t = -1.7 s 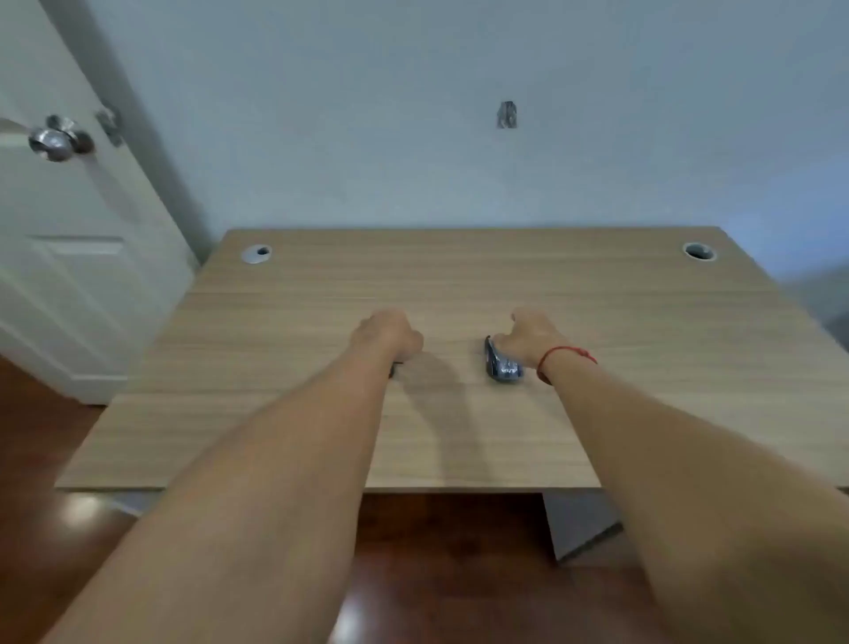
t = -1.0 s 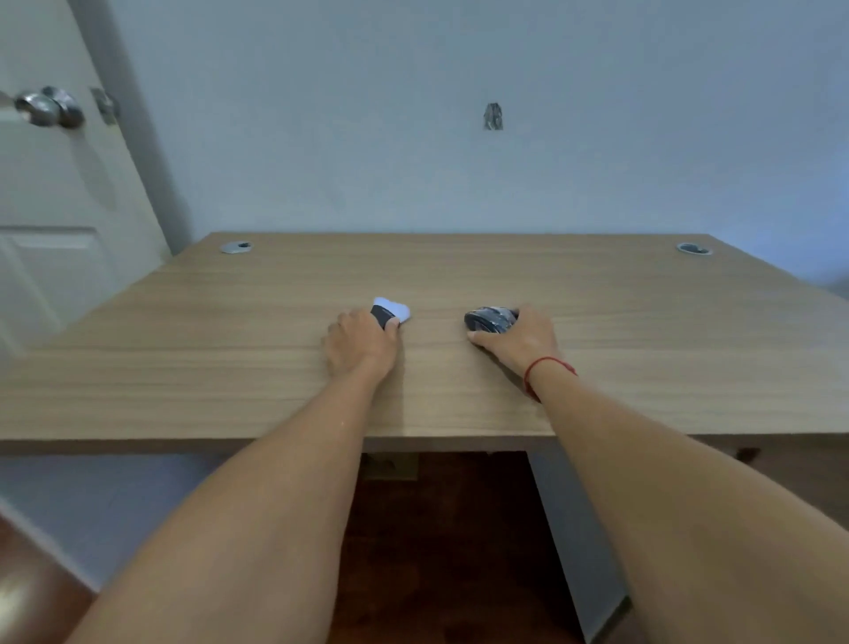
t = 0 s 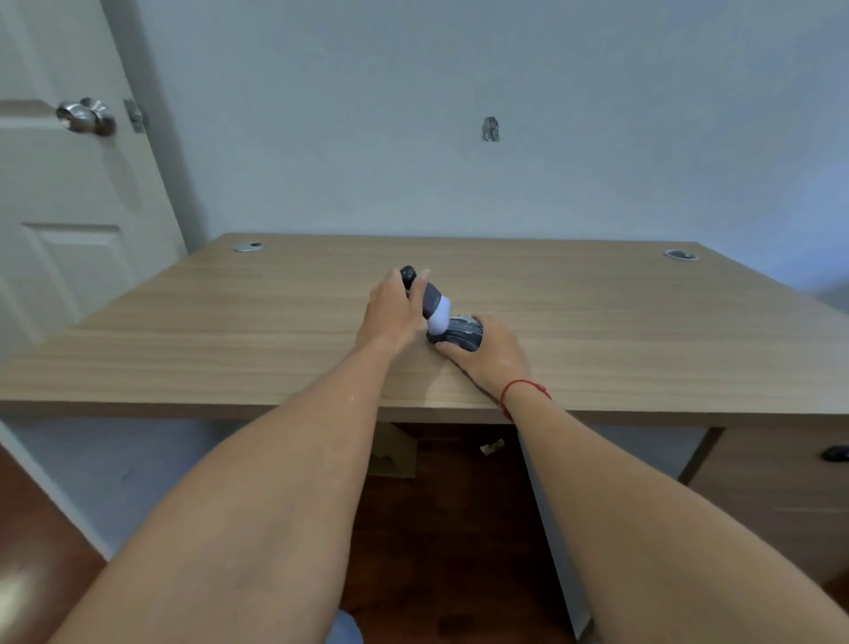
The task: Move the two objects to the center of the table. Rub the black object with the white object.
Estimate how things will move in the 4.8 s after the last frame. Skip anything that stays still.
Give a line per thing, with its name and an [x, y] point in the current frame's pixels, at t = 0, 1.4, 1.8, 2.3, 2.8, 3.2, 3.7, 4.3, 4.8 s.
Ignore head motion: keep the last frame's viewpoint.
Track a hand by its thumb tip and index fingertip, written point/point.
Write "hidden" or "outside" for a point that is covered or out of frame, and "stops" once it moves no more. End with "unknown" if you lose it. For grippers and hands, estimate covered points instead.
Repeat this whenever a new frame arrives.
white-bristled brush with black handle: [428, 299] [433, 310] [421, 314] [415, 314] [413, 318] [426, 317] [427, 306] [409, 317] [435, 329]
left hand: [422, 269]/[409, 293] [433, 281]/[417, 299] [416, 298]/[404, 307] [417, 301]/[407, 317] [414, 301]/[401, 316] [428, 306]/[416, 308] [426, 288]/[419, 307] [406, 300]/[396, 313] [436, 306]/[428, 325]
right hand: [436, 343]/[464, 323] [437, 347]/[459, 328] [437, 347]/[458, 327] [438, 347]/[458, 328] [438, 346]/[456, 329] [438, 346]/[456, 331] [436, 342]/[457, 329] [451, 334]/[459, 339] [465, 316]/[476, 349]

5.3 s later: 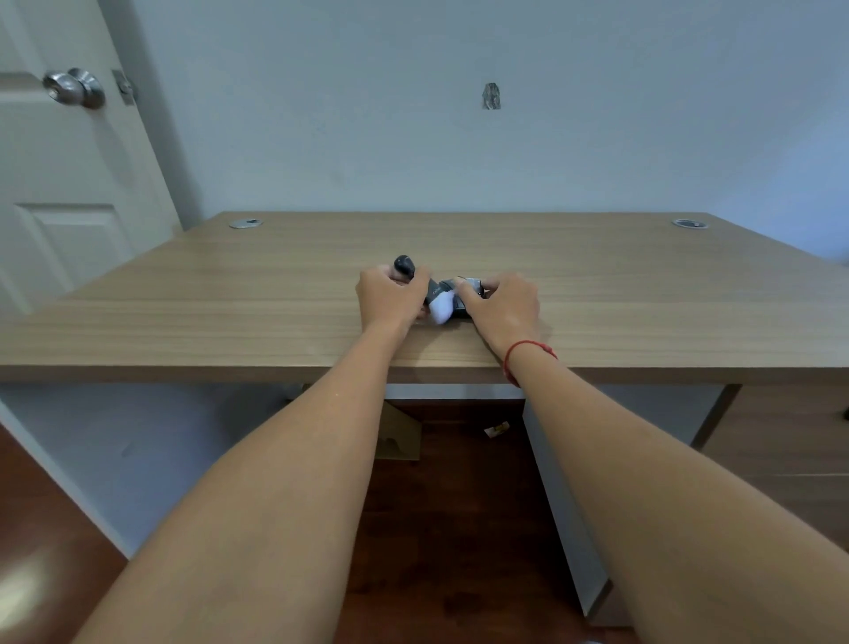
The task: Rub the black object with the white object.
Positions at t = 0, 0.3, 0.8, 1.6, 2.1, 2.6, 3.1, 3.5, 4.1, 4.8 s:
white-bristled brush with black handle: [427, 288] [429, 288] [421, 288] [433, 280] [426, 279] [435, 277] [430, 287] [425, 284] [419, 269] [421, 262]
left hand: [423, 270]/[422, 287] [426, 271]/[424, 285] [419, 273]/[419, 288] [437, 265]/[430, 287] [437, 266]/[425, 276] [430, 259]/[423, 275] [430, 268]/[423, 288] [431, 266]/[418, 282] [419, 251]/[410, 270] [422, 251]/[414, 268]
right hand: [459, 277]/[471, 310] [460, 275]/[471, 306] [459, 277]/[470, 306] [461, 277]/[475, 306] [458, 277]/[478, 311] [462, 277]/[478, 309] [463, 278]/[475, 309] [462, 277]/[471, 309] [442, 309]/[459, 297] [443, 304]/[462, 269]

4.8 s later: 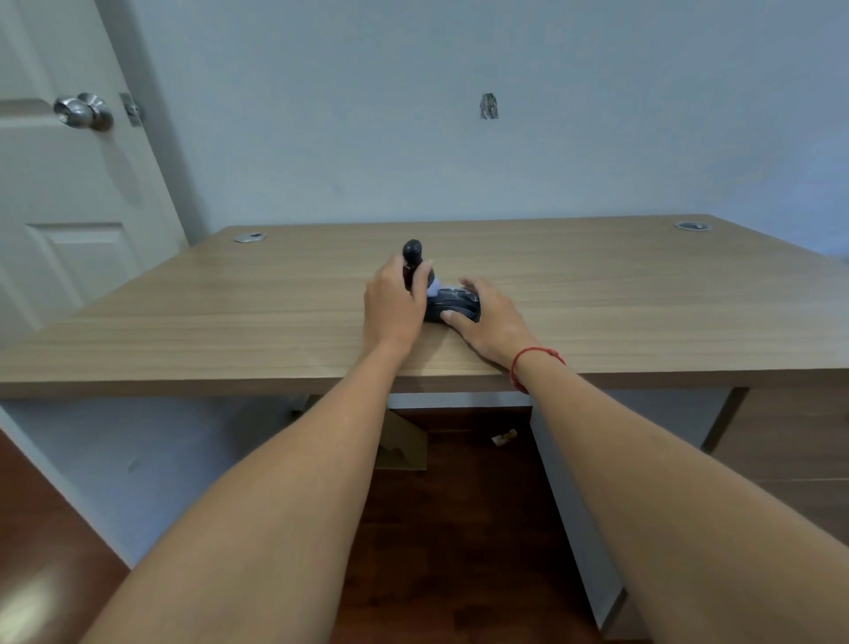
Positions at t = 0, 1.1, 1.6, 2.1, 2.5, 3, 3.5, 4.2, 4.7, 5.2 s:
white-bristled brush with black handle: [421, 271] [424, 280] [412, 284] [425, 279] [413, 283] [418, 273] [439, 277] [418, 281] [440, 290] [406, 281]
left hand: [421, 260]/[414, 277] [424, 262]/[421, 278] [414, 267]/[407, 287] [427, 268]/[420, 285] [417, 268]/[410, 288] [419, 255]/[416, 279] [443, 258]/[432, 285] [422, 264]/[415, 291] [449, 272]/[432, 290] [415, 259]/[403, 290]
right hand: [443, 312]/[461, 277] [468, 292]/[483, 282] [444, 292]/[478, 284] [455, 293]/[473, 283] [453, 293]/[471, 282] [437, 301]/[455, 316] [427, 318]/[455, 309] [468, 284]/[463, 313] stops

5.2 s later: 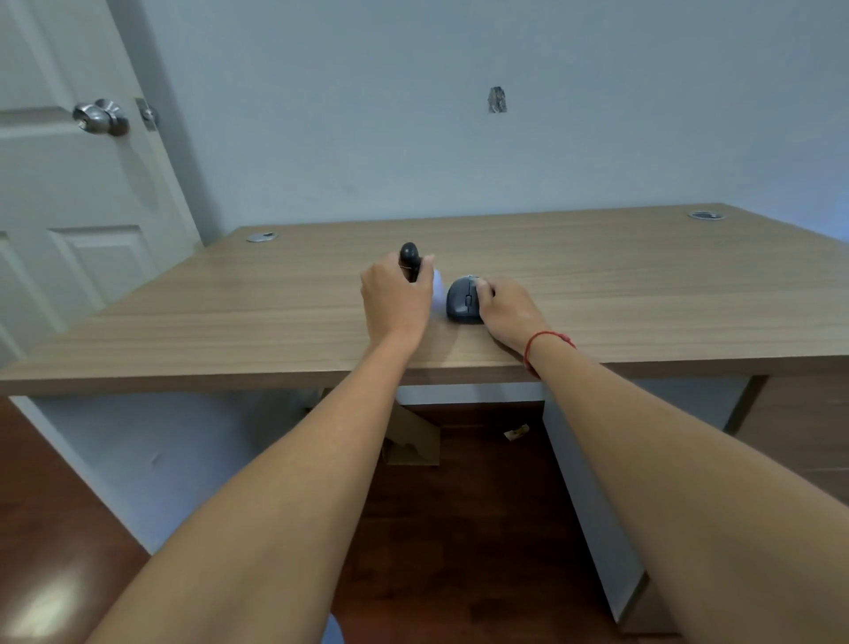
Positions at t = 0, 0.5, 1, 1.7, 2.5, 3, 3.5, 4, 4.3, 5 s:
white-bristled brush with black handle: [419, 275] [440, 273] [430, 270] [428, 262] [422, 274] [420, 280] [440, 265] [430, 280] [432, 272] [439, 276]
left hand: [428, 253]/[416, 285] [445, 260]/[436, 278] [432, 248]/[421, 277] [434, 245]/[418, 280] [429, 250]/[415, 283] [428, 259]/[416, 297] [444, 249]/[427, 283] [440, 261]/[420, 291] [442, 256]/[427, 287] [450, 263]/[427, 291]
right hand: [480, 277]/[472, 302] [440, 309]/[471, 307] [448, 315]/[466, 290] [446, 296]/[468, 302] [466, 290]/[475, 268] [465, 289]/[468, 269] [441, 297]/[476, 289] [445, 298]/[478, 288] [432, 294]/[467, 296] [446, 300]/[495, 259]

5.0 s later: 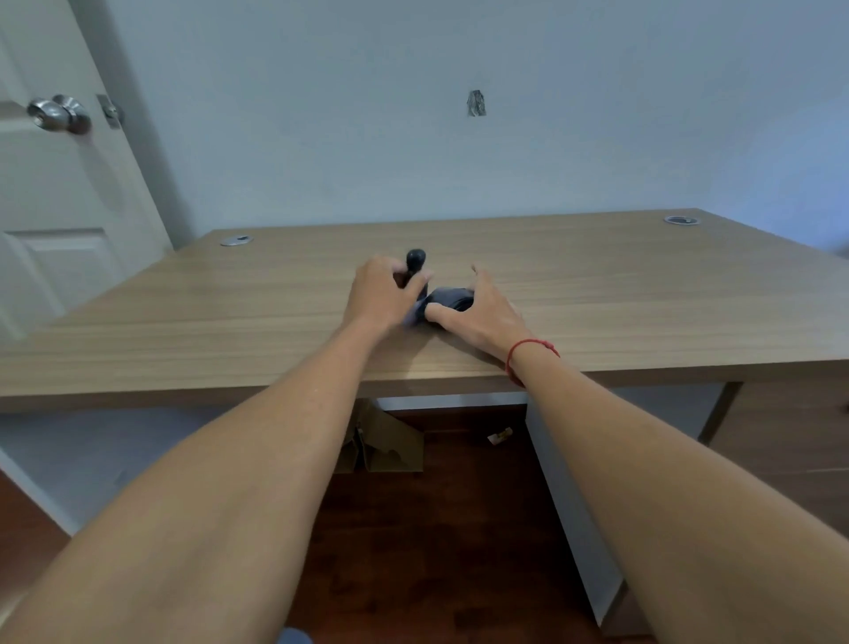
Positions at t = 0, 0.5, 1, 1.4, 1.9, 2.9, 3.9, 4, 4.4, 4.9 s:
white-bristled brush with black handle: [417, 283] [414, 276] [427, 266] [428, 270] [434, 262] [446, 265] [414, 289] [412, 288] [414, 291] [411, 276]
left hand: [427, 269]/[404, 298] [422, 258]/[404, 288] [432, 246]/[411, 283] [438, 259]/[413, 285] [439, 252]/[416, 284] [456, 249]/[439, 278] [413, 263]/[410, 298] [407, 260]/[411, 288] [411, 264]/[412, 290] [417, 257]/[407, 284]
right hand: [423, 307]/[474, 265] [411, 311]/[464, 267] [418, 316]/[461, 265] [420, 319]/[458, 267] [420, 319]/[434, 301] [457, 283]/[446, 302] [462, 279]/[454, 307] [464, 280]/[455, 305] [465, 278]/[458, 304] [414, 320]/[459, 282]

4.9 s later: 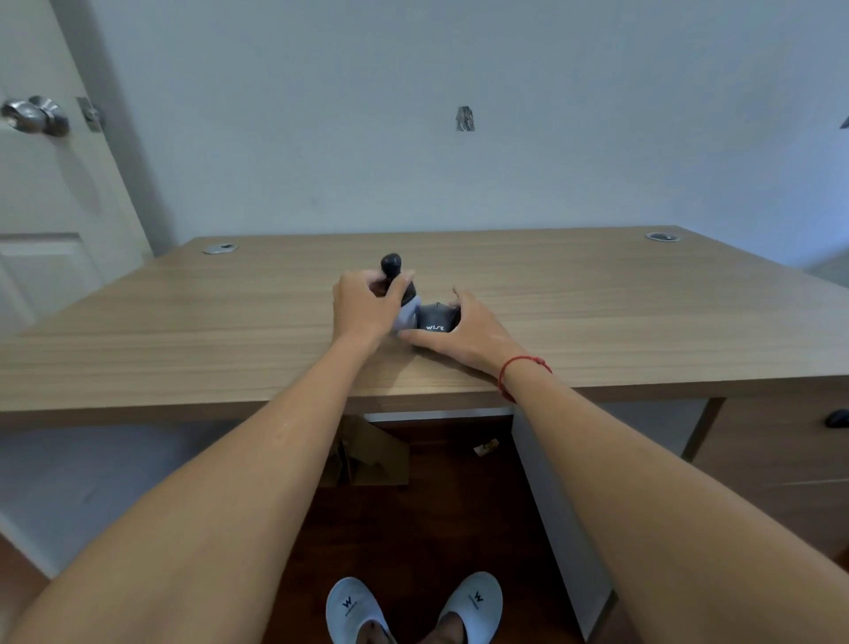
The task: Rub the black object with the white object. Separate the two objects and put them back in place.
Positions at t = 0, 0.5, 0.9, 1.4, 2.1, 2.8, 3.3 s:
black computer mouse: [436, 320] [437, 323] [439, 323] [438, 328] [435, 327] [448, 312] [450, 293]
white-bristled brush with black handle: [401, 289] [443, 285] [434, 283] [452, 291] [447, 290] [380, 305] [397, 298]
left hand: [407, 270]/[396, 297] [458, 269]/[440, 286] [447, 272]/[433, 284] [471, 280]/[463, 294] [460, 278]/[450, 290] [385, 314]/[392, 306] [416, 303]/[405, 300]
right hand: [404, 334]/[449, 296] [400, 340]/[451, 284] [413, 346]/[485, 267] [410, 343]/[473, 265] [408, 340]/[478, 267] [419, 320]/[447, 298] [430, 298]/[449, 293]

